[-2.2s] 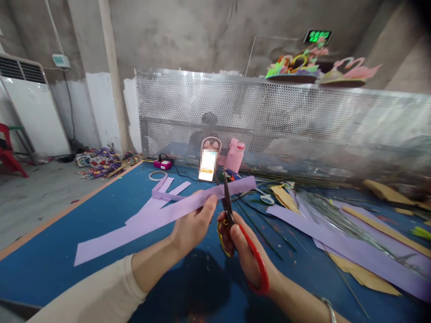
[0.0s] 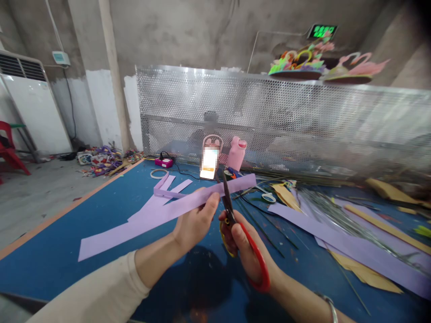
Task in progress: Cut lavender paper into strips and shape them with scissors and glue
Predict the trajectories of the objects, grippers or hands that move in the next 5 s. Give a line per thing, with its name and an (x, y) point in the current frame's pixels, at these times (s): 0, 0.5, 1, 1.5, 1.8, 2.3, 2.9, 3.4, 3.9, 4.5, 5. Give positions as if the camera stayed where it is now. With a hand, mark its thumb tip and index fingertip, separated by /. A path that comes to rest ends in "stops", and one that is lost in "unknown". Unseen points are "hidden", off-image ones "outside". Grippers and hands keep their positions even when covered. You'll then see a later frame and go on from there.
long lavender paper strip: (182, 205) (183, 200) (185, 198) (186, 200) (186, 200) (186, 200) (187, 198) stops

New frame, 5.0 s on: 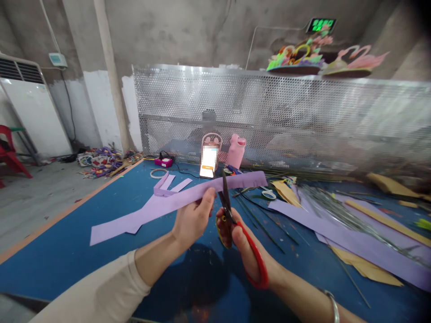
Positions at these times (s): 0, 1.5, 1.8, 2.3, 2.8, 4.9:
right hand: (234, 226)/(217, 218) (231, 216)/(222, 218) (231, 221)/(219, 216) (233, 226)/(217, 216) (234, 225)/(219, 218) (232, 228)/(215, 219)

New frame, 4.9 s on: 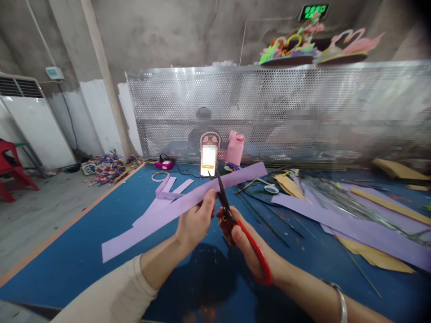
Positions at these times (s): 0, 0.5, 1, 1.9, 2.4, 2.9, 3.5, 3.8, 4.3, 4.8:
left hand: (212, 189)/(210, 213) (215, 190)/(212, 215) (214, 190)/(211, 215) (215, 192)/(216, 215) (214, 192)/(220, 210) (213, 192)/(220, 211) (212, 190)/(214, 213) (210, 188)/(212, 211) (214, 190)/(216, 212) (214, 190)/(221, 208)
right hand: (233, 227)/(217, 219) (231, 219)/(218, 217) (230, 217)/(221, 220) (233, 224)/(218, 218) (234, 224)/(215, 217) unknown

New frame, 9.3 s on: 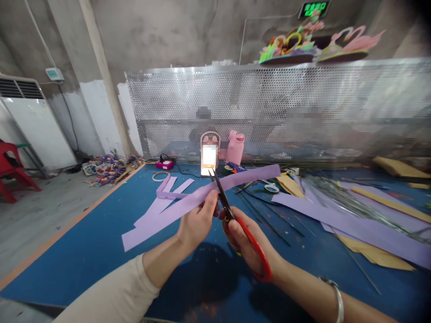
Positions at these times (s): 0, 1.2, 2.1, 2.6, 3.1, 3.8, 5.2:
left hand: (213, 190)/(215, 212) (212, 190)/(213, 206) (211, 189)/(213, 207) (213, 190)/(218, 203) (214, 190)/(216, 210) stops
right hand: (229, 220)/(222, 226) (231, 219)/(220, 217) (230, 218)/(220, 218) (230, 224)/(215, 215) unknown

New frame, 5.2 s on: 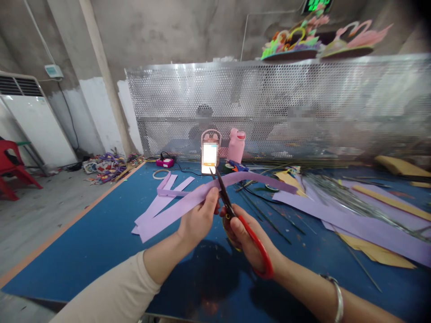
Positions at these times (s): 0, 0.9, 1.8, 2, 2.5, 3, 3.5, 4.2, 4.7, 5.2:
red-handled scissors: hidden (234, 216) (234, 216) (235, 215) (235, 215) (243, 209) (272, 223) (262, 231) (251, 233) (252, 230)
long lavender paper strip: (215, 185) (216, 180) (218, 184) (219, 184) (219, 184) (221, 185) (219, 195) (210, 188) (226, 199) (221, 194)
left hand: (214, 188)/(215, 210) (209, 185)/(212, 207) (215, 188)/(216, 210) (215, 187)/(216, 211) (227, 194)/(226, 205) (220, 203)/(222, 214) (211, 207)/(215, 221) (211, 199)/(212, 208) (223, 211)/(224, 222) (215, 206)/(219, 220)

